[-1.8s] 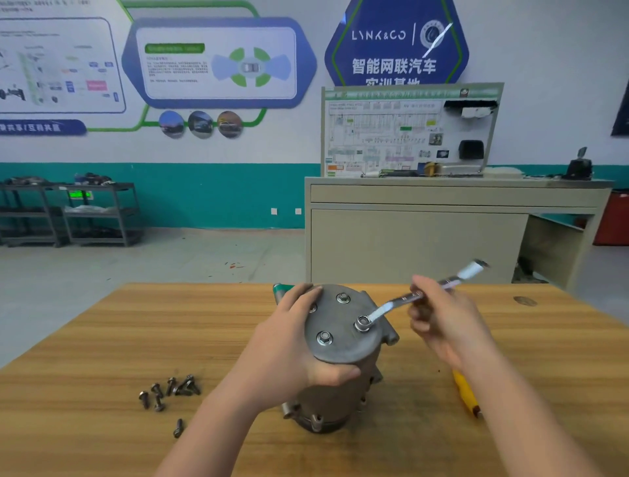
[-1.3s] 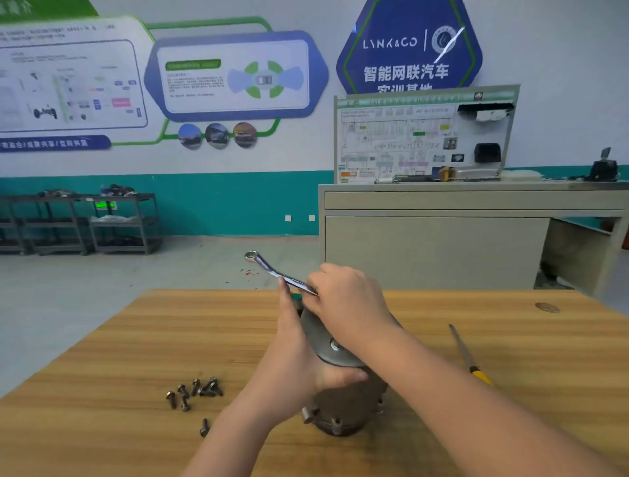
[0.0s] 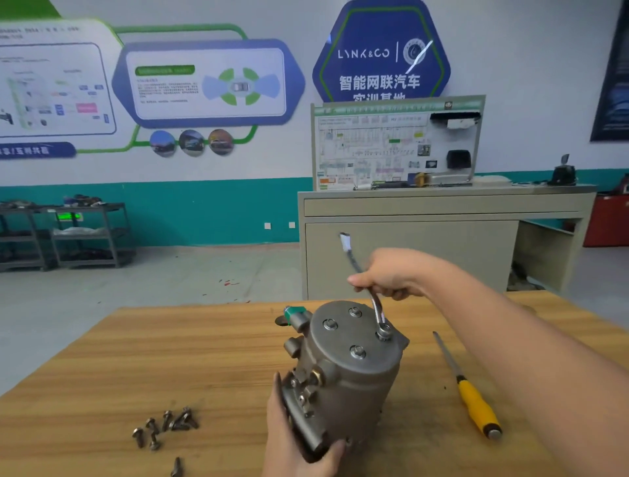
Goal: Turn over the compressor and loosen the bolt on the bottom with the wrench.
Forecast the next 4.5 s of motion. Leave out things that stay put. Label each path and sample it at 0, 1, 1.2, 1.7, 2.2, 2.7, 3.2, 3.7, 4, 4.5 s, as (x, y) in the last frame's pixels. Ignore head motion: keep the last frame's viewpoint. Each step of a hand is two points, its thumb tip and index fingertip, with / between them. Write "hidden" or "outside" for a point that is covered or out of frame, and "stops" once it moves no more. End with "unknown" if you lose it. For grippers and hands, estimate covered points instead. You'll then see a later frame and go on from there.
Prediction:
gray metal compressor: (344, 379) (339, 381) (332, 391) (339, 381) (320, 408) (339, 383) (321, 395) (342, 377) (343, 376) (333, 375)
silver offset ring wrench: (364, 280) (368, 287) (292, 311) (474, 349) (281, 329) (458, 328) (289, 354) (448, 317) (347, 288) (368, 420)
left hand: (349, 449)/(282, 367) (344, 466)/(293, 371) (341, 453)/(293, 376) (345, 452)/(297, 378) (342, 446)/(291, 378) (347, 465)/(291, 377) (340, 443)/(274, 370) (346, 460)/(289, 374) (348, 442)/(298, 366) (329, 422)/(260, 365)
right hand: (347, 279)/(357, 294) (353, 285)/(363, 296) (289, 312)/(297, 315) (434, 318)/(418, 333) (277, 326)/(293, 326) (413, 308)/(409, 323) (290, 331)/(305, 333) (432, 316)/(417, 326) (343, 283)/(350, 299) (323, 414)/(359, 398)

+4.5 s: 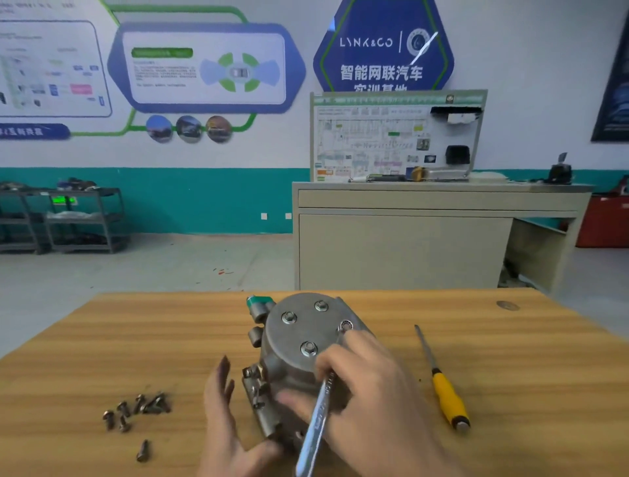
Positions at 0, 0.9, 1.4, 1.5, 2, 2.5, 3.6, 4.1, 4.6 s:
gray metal compressor: (300, 364) (301, 386) (287, 378) (283, 378) (258, 380) (290, 377) (299, 374) (287, 371) (310, 367)
silver offset ring wrench: (320, 408) (428, 411) (401, 428) (398, 426) (344, 438) (355, 431) (295, 289) (331, 424) (343, 289)
steel flange bolt: (345, 327) (210, 327) (157, 327) (145, 375) (136, 400) (127, 425) stops
steel flange bolt: (309, 348) (309, 348) (309, 348) (303, 354) (294, 349) (323, 339) (333, 346) (282, 353) (341, 342)
left hand: (290, 410)/(231, 351) (329, 321)/(330, 314) (167, 316)/(172, 320) (147, 355)/(147, 360) (142, 378)/(137, 383) (298, 380)/(261, 295) (269, 349)/(255, 289) (301, 429)/(237, 336) (316, 462)/(270, 371)
right hand: (272, 401)/(316, 387) (392, 371)/(400, 388) (355, 380)/(368, 404) (356, 378)/(364, 408) (315, 387)/(314, 396) (339, 368)/(350, 373) (275, 281)/(290, 287) (304, 388)/(307, 463) (331, 272)/(335, 287)

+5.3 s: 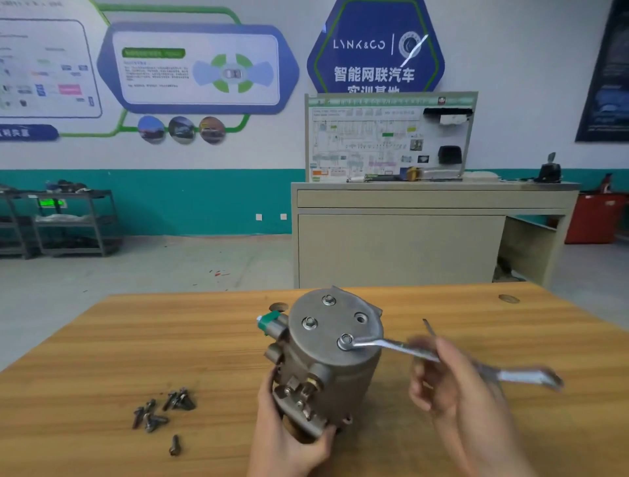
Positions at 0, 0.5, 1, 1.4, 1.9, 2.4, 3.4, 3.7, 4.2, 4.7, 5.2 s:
gray metal compressor: (327, 360) (324, 375) (330, 361) (323, 366) (320, 362) (313, 374) (309, 382) (309, 364) (314, 371) (318, 366) (315, 378)
silver offset ring wrench: (447, 361) (273, 292) (446, 346) (317, 284) (451, 406) (284, 281) (228, 323) (402, 450) (288, 285) (450, 398) (260, 293)
steel flange bolt: (345, 342) (348, 340) (351, 337) (337, 341) (339, 345) (325, 344) (326, 348) (326, 350) (329, 341) (336, 347) (345, 338)
left hand: (338, 434)/(280, 363) (340, 446)/(282, 369) (343, 446)/(290, 364) (337, 445)/(280, 366) (331, 442)/(277, 376) (335, 444)/(278, 373) (332, 429)/(281, 377) (317, 423)/(281, 389) (334, 436)/(277, 374) (335, 434)/(279, 375) (338, 439)/(280, 372)
right hand: (434, 337)/(407, 354) (268, 291)/(283, 300) (429, 327)/(407, 331) (303, 270)/(312, 281) (407, 360)/(389, 393) (277, 277)/(286, 282) (230, 326)/(248, 319) (349, 394)/(341, 415) (283, 282)/(294, 288) (404, 345)/(380, 372) (254, 296)/(272, 301)

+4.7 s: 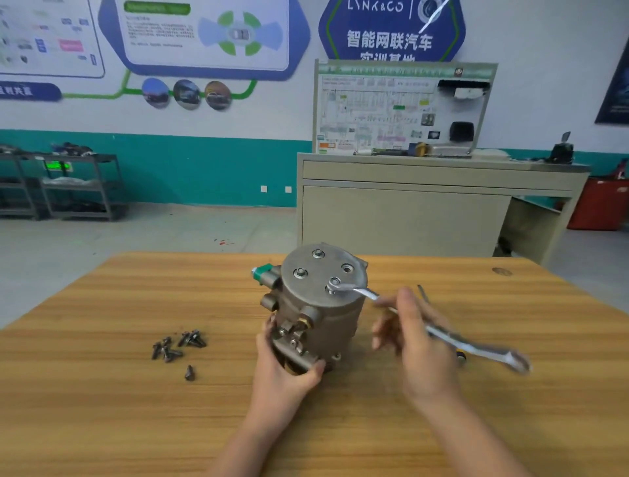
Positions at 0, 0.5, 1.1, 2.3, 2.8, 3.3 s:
gray metal compressor: (316, 309) (313, 318) (322, 306) (330, 318) (314, 303) (314, 303)
silver offset ring wrench: (428, 327) (267, 242) (398, 254) (439, 304) (417, 253) (349, 320)
steel flange bolt: (333, 285) (341, 283) (347, 281) (349, 276) (330, 227) hidden
left hand: (329, 365)/(281, 319) (331, 369)/(282, 315) (337, 369)/(289, 313) (355, 283)/(355, 264) (326, 238)/(324, 227) (185, 306)/(180, 308)
right hand: (393, 285)/(370, 306) (262, 244)/(278, 250) (379, 241)/(368, 258) (390, 286)/(399, 290) (407, 236)/(400, 237) (328, 281)/(311, 288)

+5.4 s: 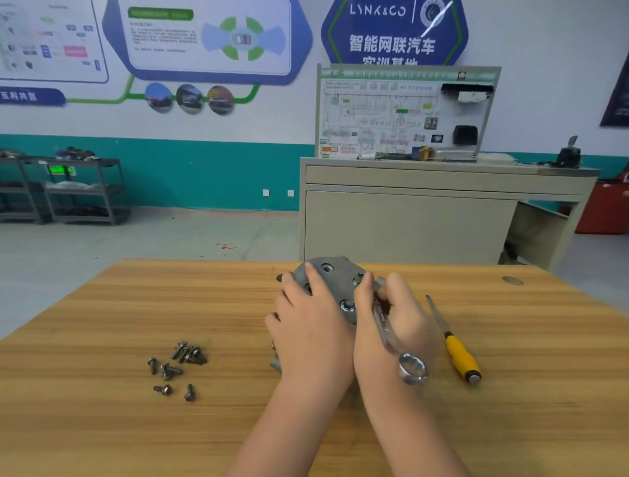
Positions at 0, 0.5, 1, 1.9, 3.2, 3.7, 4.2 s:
silver offset ring wrench: hidden hidden (428, 346) (412, 338) (458, 292) (433, 337) (382, 341)

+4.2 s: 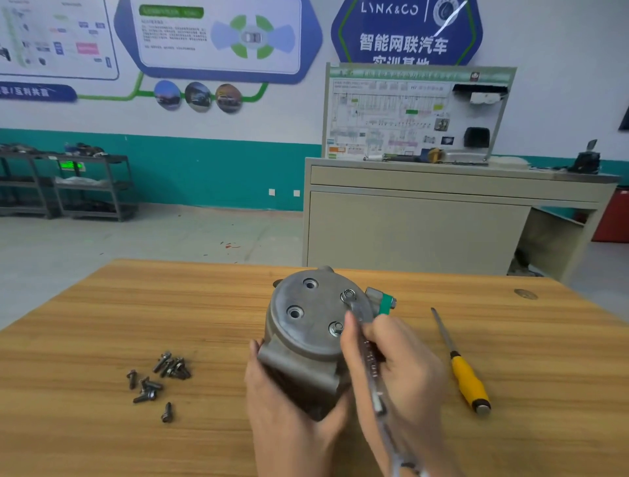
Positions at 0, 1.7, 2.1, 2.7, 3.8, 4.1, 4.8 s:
silver offset ring wrench: (374, 379) (415, 245) (451, 374) (369, 393) (456, 280) (467, 387) (389, 399)
steel flange bolt: (349, 296) (355, 309) stops
left hand: (360, 388)/(274, 329) (303, 402)/(266, 337) (310, 414)/(258, 337) (306, 417)/(265, 346) (300, 414)/(265, 347) (303, 417)/(265, 349) (307, 418)/(269, 354)
right hand: (355, 315)/(374, 362) (413, 220)/(409, 238) (397, 305)/(402, 339) (324, 320)/(347, 358) (418, 252)/(451, 283) (421, 318)/(423, 354) (361, 336)/(362, 376)

